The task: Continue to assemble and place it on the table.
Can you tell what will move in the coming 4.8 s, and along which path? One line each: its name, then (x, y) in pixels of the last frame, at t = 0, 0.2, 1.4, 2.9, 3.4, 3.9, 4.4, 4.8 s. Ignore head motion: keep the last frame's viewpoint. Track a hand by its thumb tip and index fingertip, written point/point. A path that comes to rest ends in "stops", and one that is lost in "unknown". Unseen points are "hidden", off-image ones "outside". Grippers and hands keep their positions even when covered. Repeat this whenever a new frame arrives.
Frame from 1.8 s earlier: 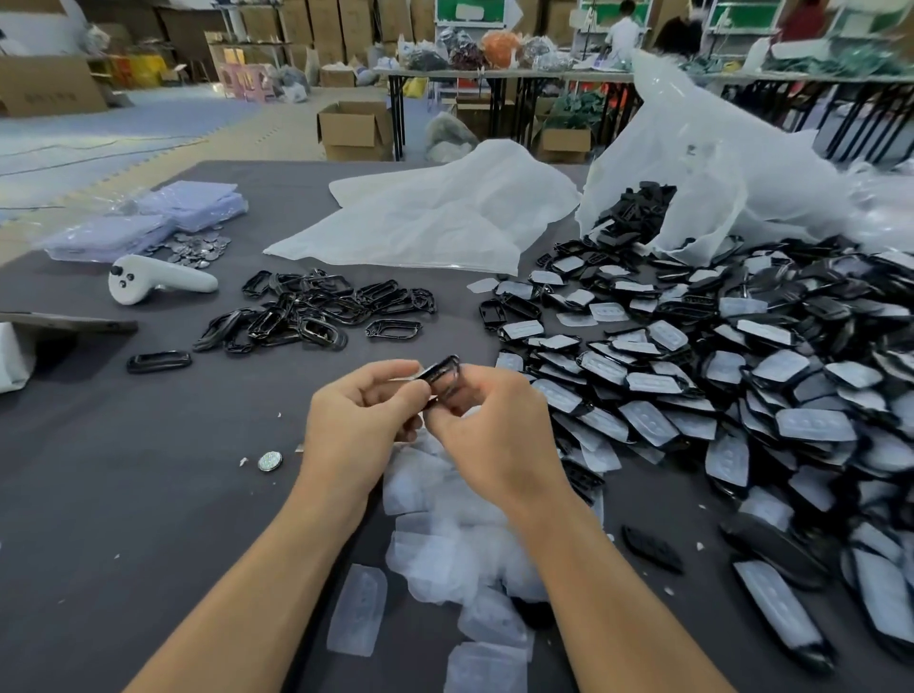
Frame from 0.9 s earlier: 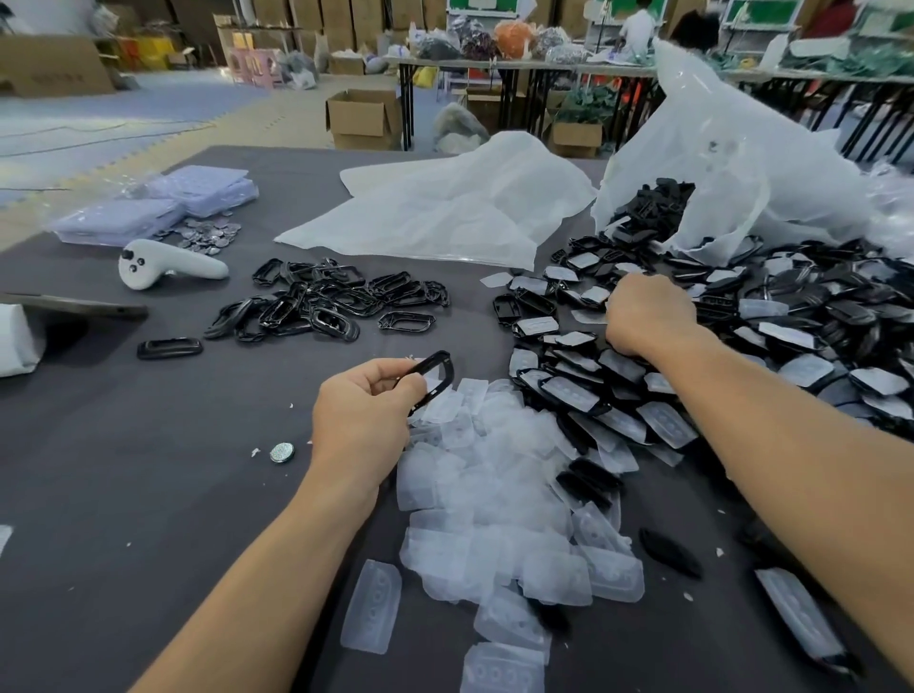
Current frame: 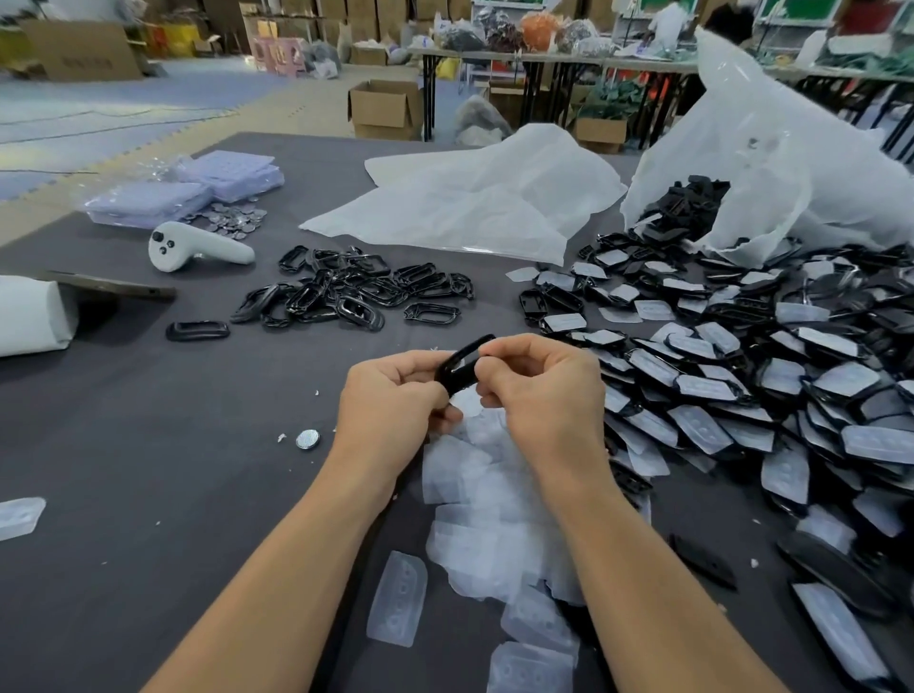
glossy black oval key-fob frame: (463, 363) (463, 361) (447, 362) (471, 374) (453, 378) (392, 353) (403, 359) (405, 361)
black key-fob button insert: (466, 372) (469, 368) (464, 356) (468, 368) (455, 376) (395, 353) (405, 359) (406, 361)
left hand: (437, 404)/(468, 359) (457, 384)/(464, 363) (448, 359)/(480, 343) (469, 385)/(478, 357) (443, 364)/(457, 340) (389, 350)/(409, 340) (399, 358)/(421, 346) (401, 355)/(421, 344)
right hand: (483, 366)/(479, 357) (483, 364)/(487, 350) (483, 356)/(476, 358) (483, 377)/(481, 368) (471, 379)/(466, 381) (508, 376)/(487, 364) (473, 406)/(457, 415) (492, 357)/(481, 368)

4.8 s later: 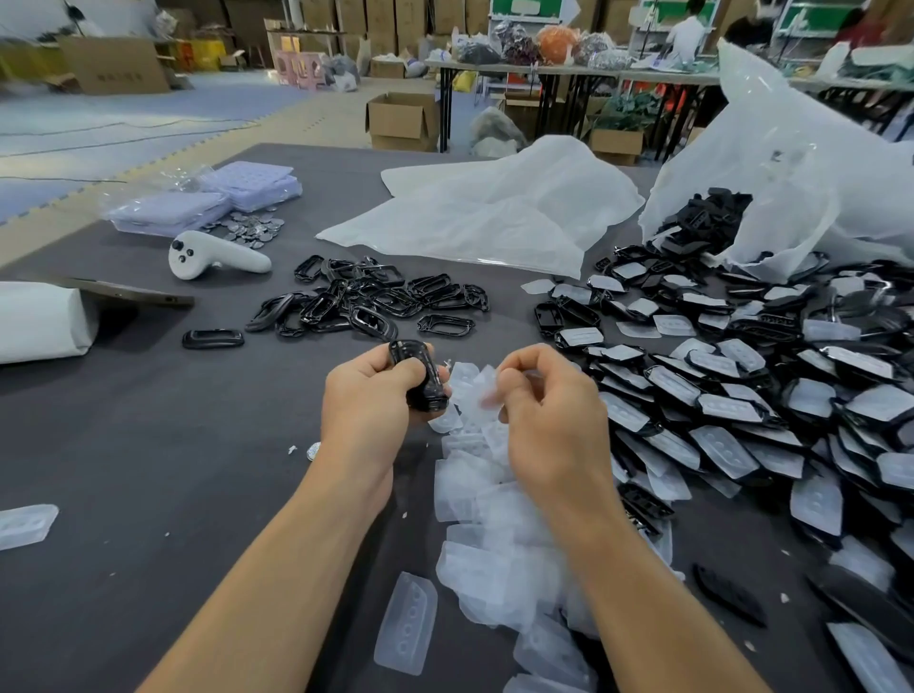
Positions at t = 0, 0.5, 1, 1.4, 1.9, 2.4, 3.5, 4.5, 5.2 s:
glossy black oval key-fob frame: (418, 374) (451, 395) (448, 383) (457, 389) (465, 396) (462, 395) (444, 392) (491, 404) (482, 395)
black key-fob button insert: (420, 374) (454, 395) (450, 377) (459, 386) (466, 393) (463, 392) (446, 392) hidden (482, 395)
translucent key-fob cover: (483, 396) (490, 388) (483, 383) (491, 388) (501, 394) (510, 400) (498, 373) (484, 402) (479, 393)
left hand: (415, 369)/(435, 358) (457, 389)/(483, 374) (450, 373)/(478, 356) (459, 388)/(492, 374) (460, 402)/(494, 401) (467, 394)/(496, 382) (442, 388)/(468, 369) (487, 433)/(522, 395) (474, 420)/(504, 383)
right hand: (507, 373)/(496, 384) (503, 374)/(490, 362) (480, 385)/(477, 380) (485, 408)/(479, 407) (498, 403)/(499, 430) (544, 375)/(529, 392) (514, 362)/(502, 358) (489, 374)/(500, 386) (509, 364)/(511, 374)

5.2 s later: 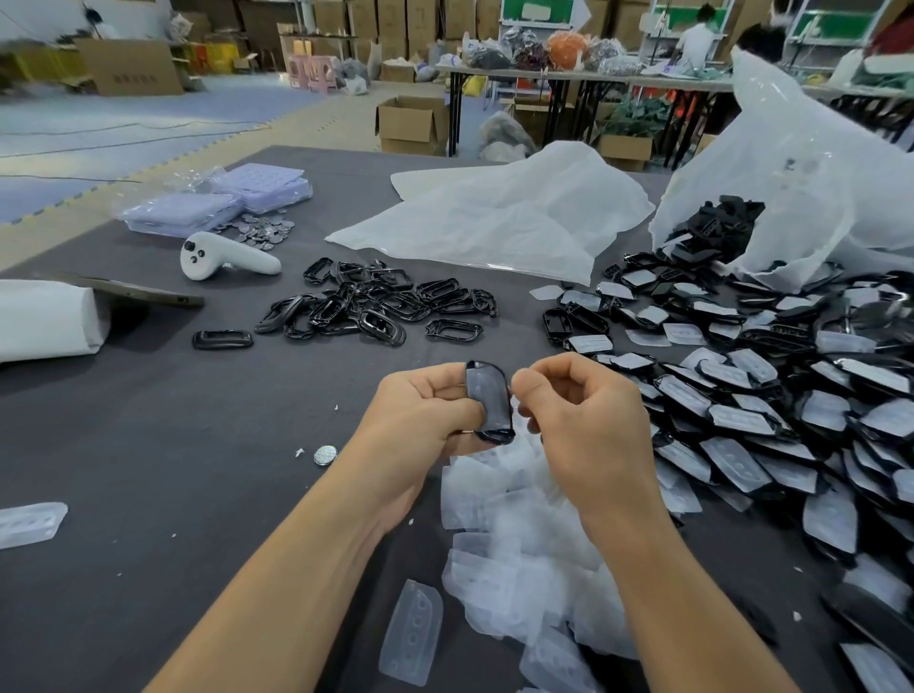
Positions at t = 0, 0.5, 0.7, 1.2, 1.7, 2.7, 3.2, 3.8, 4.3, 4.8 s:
translucent key-fob cover: (487, 399) (487, 415) (485, 416) (487, 416) (491, 402) (496, 401) (494, 405) (497, 418) (494, 398) (500, 398)
left hand: (481, 426)/(512, 389) (487, 391)/(496, 382) (482, 390)/(495, 384) (476, 400)/(489, 395) (481, 410)/(494, 393) (476, 408)/(492, 406) (471, 415)/(492, 411) (477, 409)/(490, 409) (466, 378)/(485, 375) (457, 401)/(495, 387)
right hand: (519, 370)/(519, 380) (484, 394)/(494, 410) (483, 397)/(491, 411) (490, 412)/(483, 411) (494, 402)/(489, 395) (501, 409)/(490, 388) (498, 412)/(487, 393) (497, 395)/(488, 400) (518, 409)/(490, 377) (512, 410)/(500, 378)

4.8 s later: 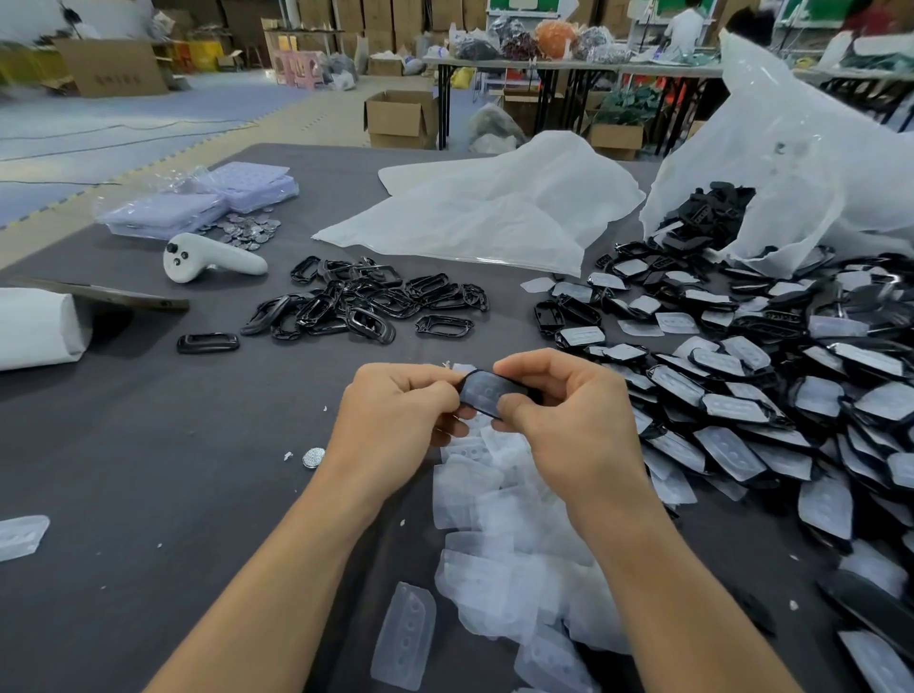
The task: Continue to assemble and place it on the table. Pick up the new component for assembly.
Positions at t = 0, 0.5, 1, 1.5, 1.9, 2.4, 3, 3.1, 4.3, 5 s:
glossy black oval key-fob frame: (370, 326) (370, 326) (370, 326) (370, 326) (370, 326) (370, 326) (370, 326) (395, 324) (393, 342) (506, 335)
glossy black oval key-fob frame: (444, 326) (444, 326) (444, 326) (444, 326) (444, 326) (444, 326) (444, 326) (444, 326) (444, 325) (504, 353)
left hand: (448, 399)/(486, 384) (459, 402)/(481, 395) (463, 398)/(495, 385) (449, 381)/(468, 394) (451, 415)/(474, 412) (427, 373)/(439, 363) (394, 340)/(384, 302) (388, 327)/(388, 305) (397, 347)/(390, 338) (475, 334)/(479, 323)
right hand: (504, 406)/(491, 374) (494, 404)/(488, 375) (498, 409)/(486, 382) (489, 425)/(475, 373) (488, 429)/(469, 377) (640, 390)/(671, 333) (481, 426)/(462, 388) (480, 425)/(463, 386) (469, 362)/(453, 333) (629, 325)/(591, 300)

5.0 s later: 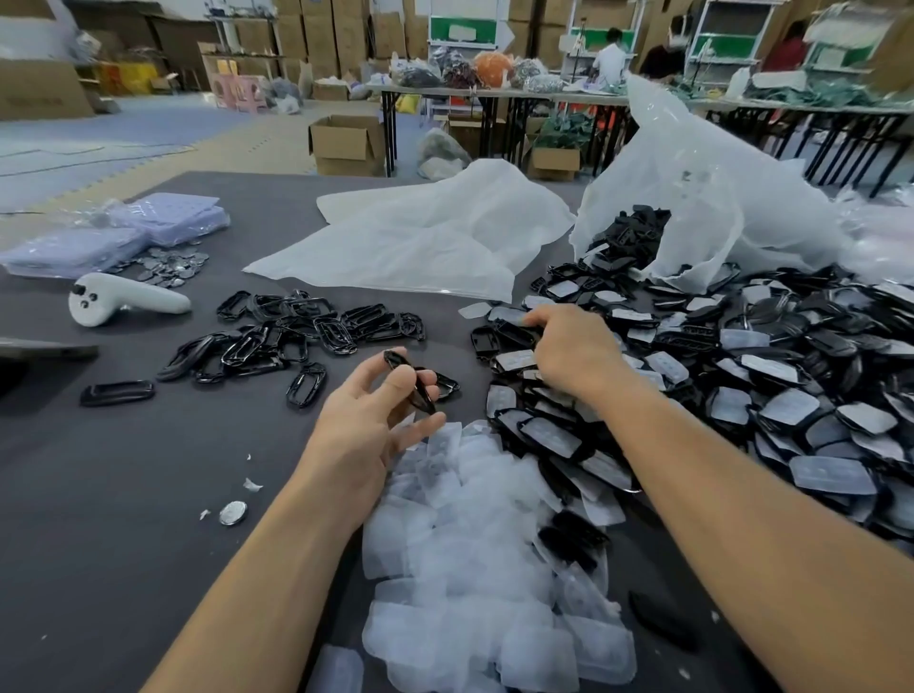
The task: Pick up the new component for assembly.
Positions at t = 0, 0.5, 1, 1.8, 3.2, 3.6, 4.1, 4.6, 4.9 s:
glossy black oval key-fob frame: (410, 381) (359, 386) (442, 443) (498, 358) (450, 302) (449, 319) (409, 332) (288, 474) (321, 471)
bunch of black button inserts: hidden hidden hidden hidden hidden (557, 298) (531, 272) (403, 513) (395, 527)
black key-fob button insert: hidden hidden hidden hidden hidden hidden (551, 253) (436, 440) (435, 422)
left hand: (407, 367)/(411, 355) (364, 357)/(381, 358) (432, 398)/(430, 382) (441, 327)/(455, 343) (423, 320)/(433, 332) (427, 325)/(436, 335) (394, 323)/(408, 339) (338, 389)/(356, 396) (358, 396)/(369, 397)
right hand: (559, 347)/(524, 324) (538, 336)/(508, 347) (516, 435)/(486, 424) (673, 325)/(676, 328) (588, 286)/(563, 296) (565, 313)/(540, 300) (536, 281)/(528, 266) (427, 453)/(407, 444) (432, 426)/(408, 397)

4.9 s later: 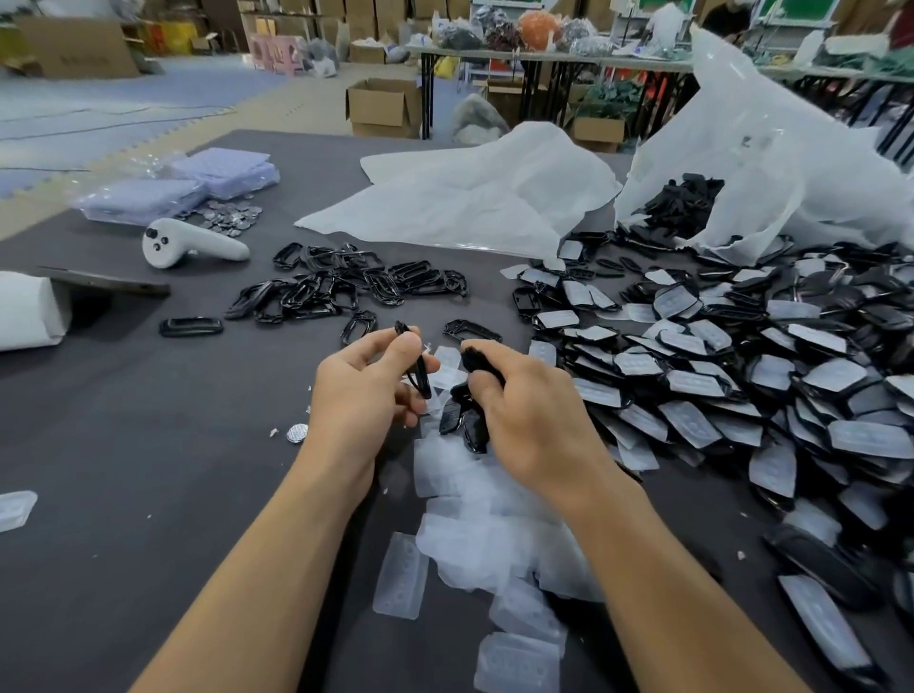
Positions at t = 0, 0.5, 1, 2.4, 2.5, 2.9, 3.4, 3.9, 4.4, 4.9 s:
glossy black oval key-fob frame: (414, 360) (423, 361) (430, 357) (465, 368) (464, 369) (482, 368) (489, 365) (463, 357) (370, 348) (417, 366)
black key-fob button insert: (481, 364) (481, 372) (473, 347) (476, 361) (475, 363) (488, 359) (488, 367) (463, 352) (372, 348) (418, 363)
left hand: (411, 336)/(420, 339) (420, 357)/(441, 351) (432, 364)/(441, 343) (479, 385)/(493, 356) (476, 389)/(494, 363) (477, 385)/(498, 362) (464, 365)/(480, 339) (457, 358)/(480, 364) (368, 346)/(386, 342) (423, 373)/(427, 345)
right hand: (479, 367)/(457, 340) (480, 372)/(476, 382) (478, 356)/(477, 355) (470, 358)/(482, 351) (468, 359)/(488, 358) (476, 364)/(487, 365) (495, 375)/(507, 362) (474, 370)/(470, 364) (489, 435)/(489, 435) (494, 432)/(494, 442)

